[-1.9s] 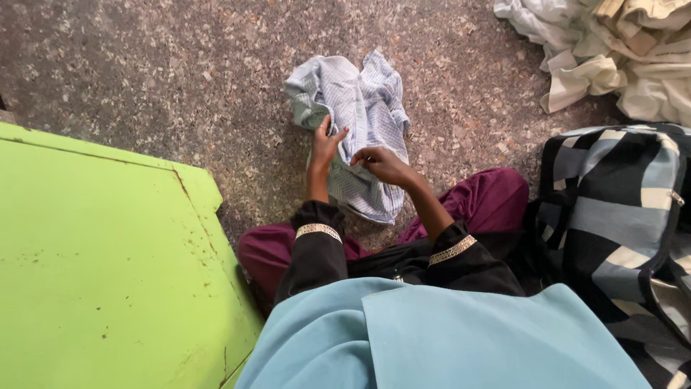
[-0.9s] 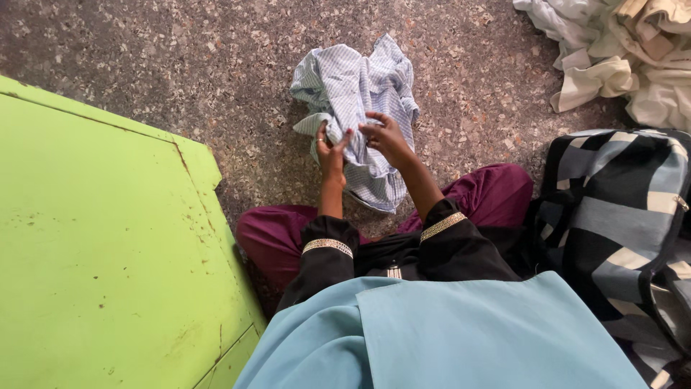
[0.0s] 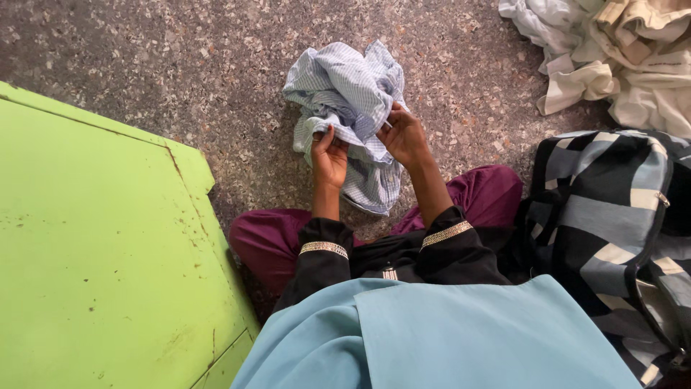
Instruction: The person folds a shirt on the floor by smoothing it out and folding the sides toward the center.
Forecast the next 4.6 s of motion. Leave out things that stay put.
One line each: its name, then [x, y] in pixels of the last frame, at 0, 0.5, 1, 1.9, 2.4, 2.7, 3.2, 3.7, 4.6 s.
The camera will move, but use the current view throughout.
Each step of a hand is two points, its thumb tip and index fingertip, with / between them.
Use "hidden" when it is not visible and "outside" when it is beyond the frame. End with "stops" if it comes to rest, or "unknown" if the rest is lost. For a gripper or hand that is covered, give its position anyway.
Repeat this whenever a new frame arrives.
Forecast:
left hand: [330, 130]/[326, 124] [345, 132]/[339, 127] [344, 128]/[341, 121] [349, 134]/[352, 121] [351, 132]/[351, 132] [350, 132]/[351, 131] [351, 133]/[354, 133] [332, 136]/[342, 134] [325, 116]/[307, 108]
right hand: [391, 111]/[384, 98] [374, 106]/[372, 106] [354, 120]/[353, 115] [358, 130]/[358, 128] [360, 131]/[363, 127] [359, 131]/[361, 121] [362, 129]/[361, 129] [364, 132]/[363, 130] [354, 156]/[352, 156]

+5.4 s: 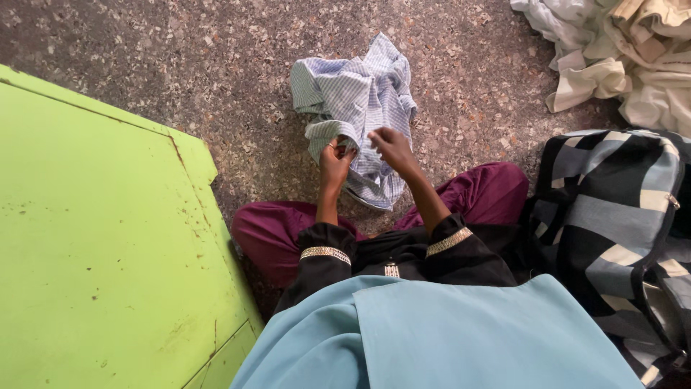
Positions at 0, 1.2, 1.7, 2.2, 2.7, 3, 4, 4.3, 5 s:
left hand: [355, 147]/[349, 136] [348, 136]/[346, 131] [343, 133]/[336, 121] [343, 131]/[333, 120] [342, 136]/[335, 121] [348, 141]/[341, 122] [350, 135]/[341, 122] [344, 144]/[337, 130] [407, 219]/[400, 186]
right hand: [371, 134]/[371, 139] [353, 144]/[352, 134] [362, 128]/[361, 126] [354, 135]/[357, 129] [357, 133]/[358, 127] [358, 139]/[358, 132] [360, 130]/[360, 126] [369, 112]/[358, 108] [399, 154]/[393, 133]

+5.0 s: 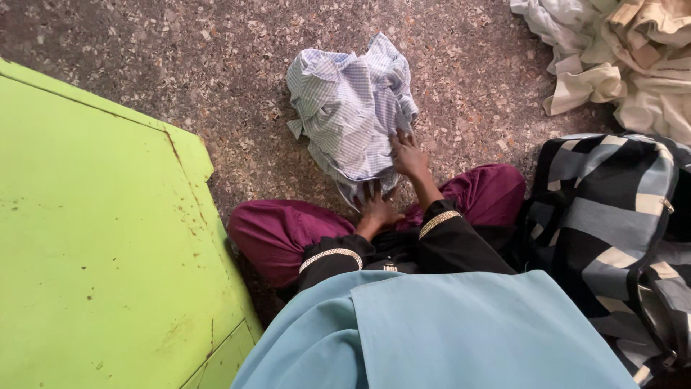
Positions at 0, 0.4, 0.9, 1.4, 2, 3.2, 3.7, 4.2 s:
light blue checked shirt: [354, 113] [357, 100] [342, 80] [333, 92] [323, 119] [375, 79] [346, 41] [357, 96]
left hand: [404, 219]/[397, 185] [354, 147]/[336, 125] [294, 127]/[269, 135] [287, 144]/[301, 131] [301, 160]/[322, 146] [331, 119]/[317, 114] [258, 94]/[245, 92] [262, 155]/[270, 141]
right hand: [397, 153]/[391, 132] [386, 157]/[409, 143] [344, 128]/[340, 121] [352, 140]/[357, 114] [353, 104]/[345, 113] [415, 63]/[412, 61] [466, 49]/[458, 40] [447, 118]/[469, 109]

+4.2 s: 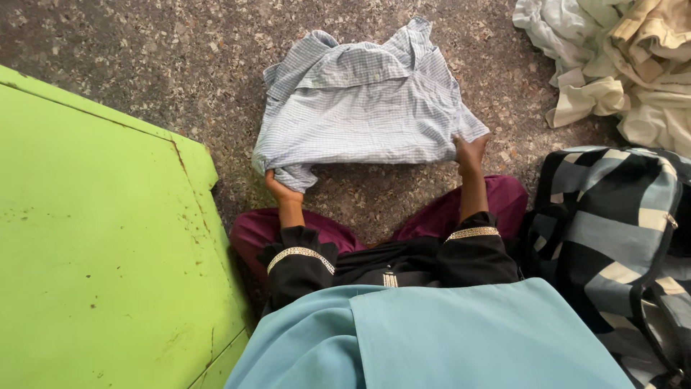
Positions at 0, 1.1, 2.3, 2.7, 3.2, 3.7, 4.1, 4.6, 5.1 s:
light blue checked shirt: [365, 108] [361, 108] [371, 114] [363, 64] [356, 36] [370, 88] [368, 90] [367, 84] [376, 84]
left hand: [269, 164]/[277, 150] [270, 148]/[262, 141] [332, 160]/[306, 148] [314, 102]/[305, 99] [300, 73]/[273, 70] [315, 162]/[283, 149] [318, 148]/[299, 117] [294, 130]/[292, 122] [319, 105]/[322, 102]
right hand: [456, 132]/[478, 123] [418, 160]/[433, 153] [398, 143]/[405, 98] [409, 65]/[409, 57] [424, 36]/outside [455, 130]/[470, 112] [429, 115]/[447, 103] [361, 141]/[355, 126] [412, 119]/[390, 115]

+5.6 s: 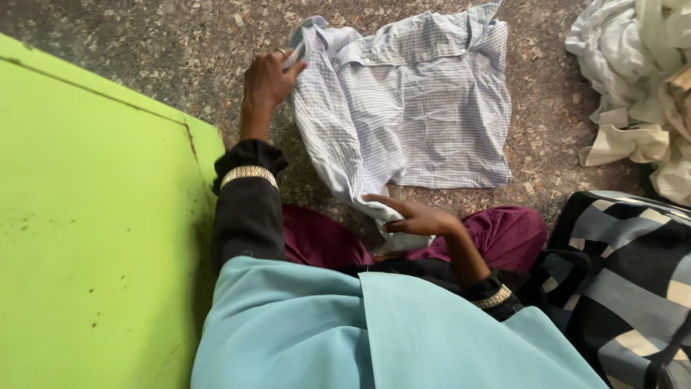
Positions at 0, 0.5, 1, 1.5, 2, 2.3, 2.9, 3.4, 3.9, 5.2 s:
light blue checked shirt: [402, 113] [383, 122] [375, 122] [390, 128] [389, 131] [391, 125] [382, 127] [389, 134] [380, 137] [388, 174]
left hand: [298, 60]/[289, 52] [299, 146]/[282, 120] [314, 198]/[300, 150] [292, 182]/[294, 156] [343, 225]/[343, 183] [331, 185]/[317, 174] [303, 139]/[280, 125] [342, 152]/[331, 127] [325, 177]/[315, 177] [327, 137]/[320, 117]
right hand: [387, 232]/[370, 198] [341, 223]/[335, 203] [397, 174]/[408, 148] [451, 198]/[474, 181] [418, 177]/[435, 154] [468, 139]/[495, 133] [451, 111]/[473, 94] [450, 109]/[448, 99] [439, 163]/[447, 171] [423, 192]/[436, 153]

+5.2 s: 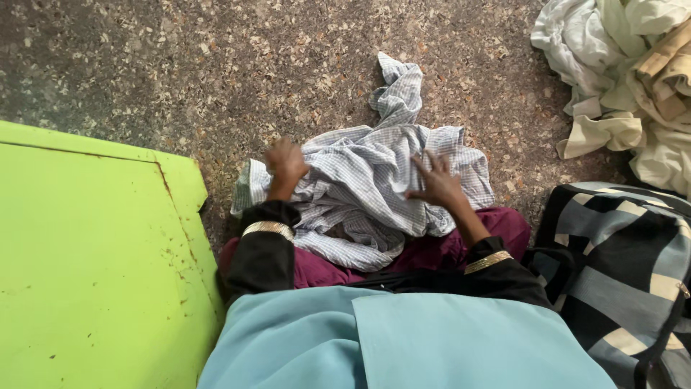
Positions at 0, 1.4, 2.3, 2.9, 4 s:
light blue checked shirt: [369, 182] [349, 128] [338, 128] [372, 120] [370, 134]
left hand: [306, 150]/[298, 131] [178, 0]/outside [273, 180]/[259, 139] [345, 148]/[334, 124] [344, 230]/[364, 223]

